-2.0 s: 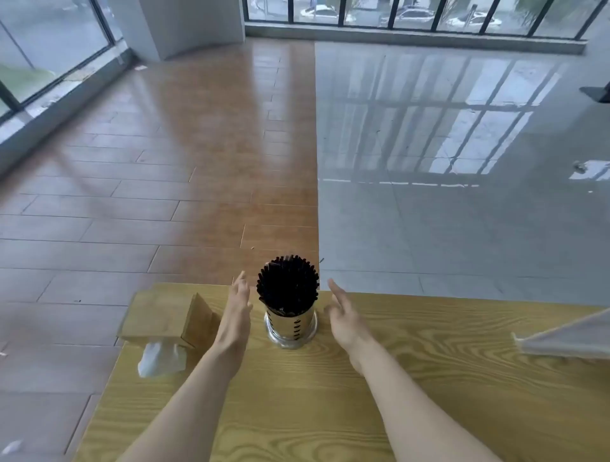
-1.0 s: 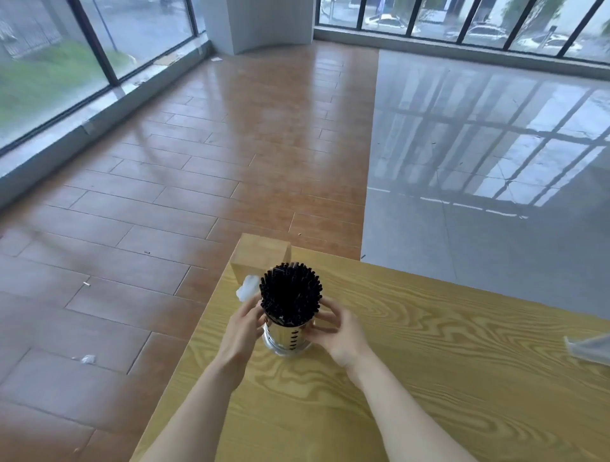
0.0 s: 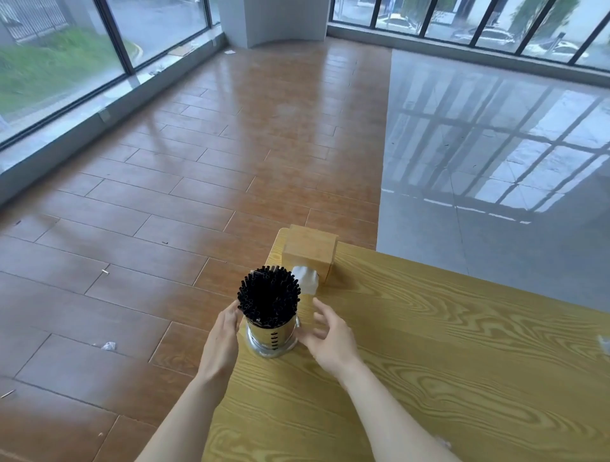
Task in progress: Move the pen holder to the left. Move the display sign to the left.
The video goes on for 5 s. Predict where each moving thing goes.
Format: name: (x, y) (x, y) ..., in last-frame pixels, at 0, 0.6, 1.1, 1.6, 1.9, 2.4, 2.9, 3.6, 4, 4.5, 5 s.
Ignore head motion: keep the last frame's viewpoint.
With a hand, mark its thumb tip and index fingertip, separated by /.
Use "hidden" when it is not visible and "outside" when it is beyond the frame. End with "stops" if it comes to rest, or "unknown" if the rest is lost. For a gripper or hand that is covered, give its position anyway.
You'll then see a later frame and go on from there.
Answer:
white acrylic display sign: (604, 344) (604, 344) (604, 344) (604, 344) outside outside (590, 299) (327, 354) (275, 376) (271, 391) (301, 387)
left hand: (234, 302)/(241, 297) (339, 358)/(296, 346) outside/(561, 341) outside outside outside outside/(590, 280) (275, 399)/(265, 361) (209, 413)/(199, 384) (232, 422)/(188, 385) outside/(281, 443)
right hand: (291, 328)/(313, 296) (400, 359)/(424, 324) outside outside outside outside outside (405, 346)/(402, 348) (350, 362)/(345, 365) (355, 378)/(350, 375) (503, 457)/(497, 456)

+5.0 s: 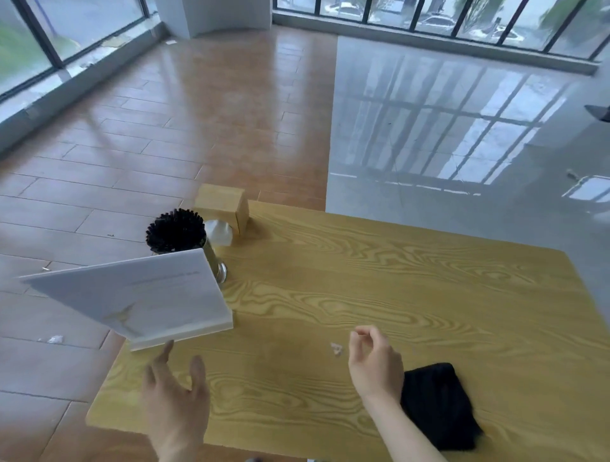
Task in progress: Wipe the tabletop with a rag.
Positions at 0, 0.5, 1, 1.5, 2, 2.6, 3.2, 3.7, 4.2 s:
black rag: (438, 406) (431, 404) (435, 402) (436, 404) (376, 366) (340, 352) (299, 329) (285, 359) (296, 341)
left hand: (197, 362)/(171, 346) (295, 347)/(269, 307) (278, 373)/(248, 324) (278, 373)/(247, 324) (279, 374)/(247, 323) (278, 374)/(247, 323) (274, 368)/(247, 323) stops
right hand: (356, 333)/(353, 334) (420, 394)/(450, 385) (401, 387)/(446, 377) (408, 388)/(424, 371) (361, 355)/(359, 340) (308, 354)/(333, 326) (281, 321)/(282, 302) (259, 380)/(262, 343) (265, 355)/(276, 323)

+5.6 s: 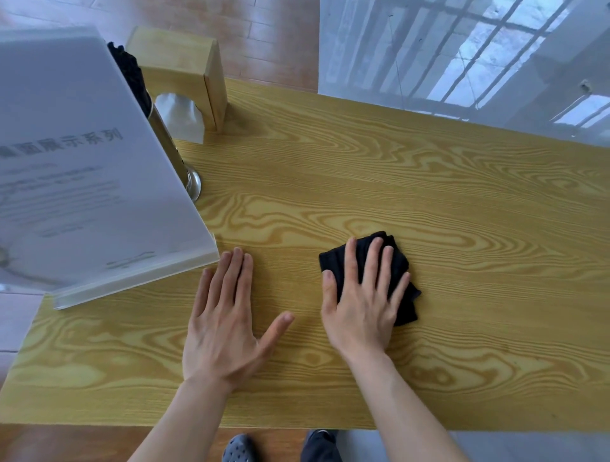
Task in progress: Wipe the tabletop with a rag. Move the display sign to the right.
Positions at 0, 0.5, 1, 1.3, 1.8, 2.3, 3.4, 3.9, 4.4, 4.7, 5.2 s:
white acrylic display sign: (84, 171) (84, 171) (84, 171) (84, 171) (84, 171) (84, 171) (84, 171) (84, 171) (84, 171) (61, 219) (175, 197)
black rag: (370, 278) (315, 287) (414, 297) (391, 300) (374, 317) (498, 342) outside outside hidden hidden hidden
left hand: (289, 309)/(244, 254) (285, 306)/(246, 255) (285, 308)/(246, 254) (288, 308)/(245, 254) (296, 316)/(256, 260) (398, 341)/(363, 282) (449, 362)/(412, 302) (450, 326)/(400, 266) (82, 280)/(49, 271) outside (45, 236)/(18, 222)
right hand: (331, 272)/(359, 241) (269, 305)/(285, 260) (369, 292)/(391, 259) (345, 289)/(373, 258) (311, 324)/(324, 278) (415, 344)/(422, 302) (512, 353)/(522, 314) (451, 311)/(449, 262) (223, 241)/(234, 211) (162, 216)/(172, 191) (271, 178)/(270, 180)

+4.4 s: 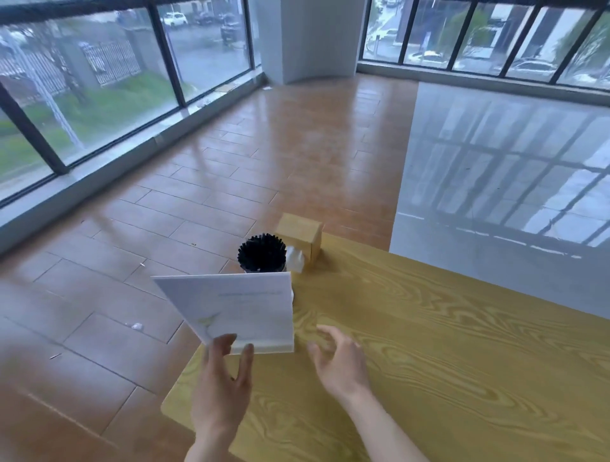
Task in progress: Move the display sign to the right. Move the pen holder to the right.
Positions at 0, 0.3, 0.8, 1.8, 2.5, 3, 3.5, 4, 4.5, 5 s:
metal pen holder with black sticks: (263, 260) (263, 260) (263, 260) (263, 260) (263, 260) (263, 260) (263, 260) (263, 260) (263, 260) (275, 281)
white acrylic display sign: (238, 311) (237, 313) (290, 317) outside outside outside outside stops
left hand: (249, 347)/(235, 339) (195, 327)/(171, 320) (240, 324)/(236, 317) outside/(608, 310) outside outside outside (471, 320)/(466, 305) (280, 316)/(271, 310) (273, 290)/(250, 259)
right hand: (305, 345)/(314, 329) (282, 324)/(288, 312) (335, 319)/(335, 318) outside outside outside outside (519, 337)/(514, 329) (318, 311)/(318, 303) (273, 290)/(285, 260)

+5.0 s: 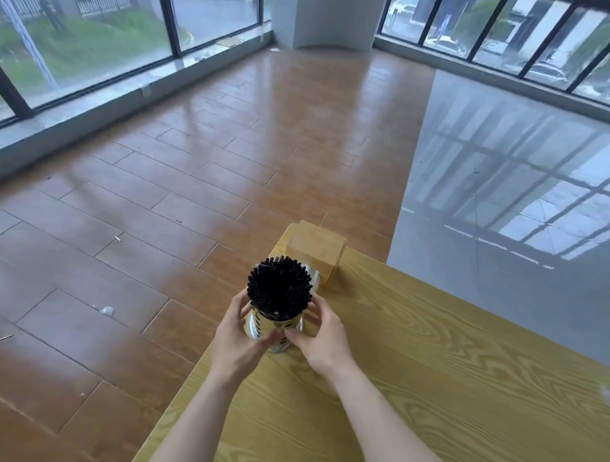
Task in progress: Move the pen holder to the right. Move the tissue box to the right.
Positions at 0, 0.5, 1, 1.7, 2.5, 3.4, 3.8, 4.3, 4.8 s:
metal pen holder with black sticks: (279, 303) (336, 316) (446, 299) (428, 277) stops
left hand: (285, 332)/(258, 287) (343, 348)/(325, 302) (460, 326)/(437, 278) (442, 298)/(424, 261) (413, 303)/(392, 262) (286, 251)/(285, 227) (296, 259)/(299, 231) (305, 229)/(302, 224) (303, 231)/(304, 226)
right hand: (285, 333)/(302, 291) (341, 341)/(360, 305) (456, 320)/(476, 292) (438, 294)/(455, 271) (449, 314)/(453, 306) (325, 265)/(350, 248) (316, 268)/(344, 246) (333, 238)/(345, 243) (340, 246)/(349, 245)

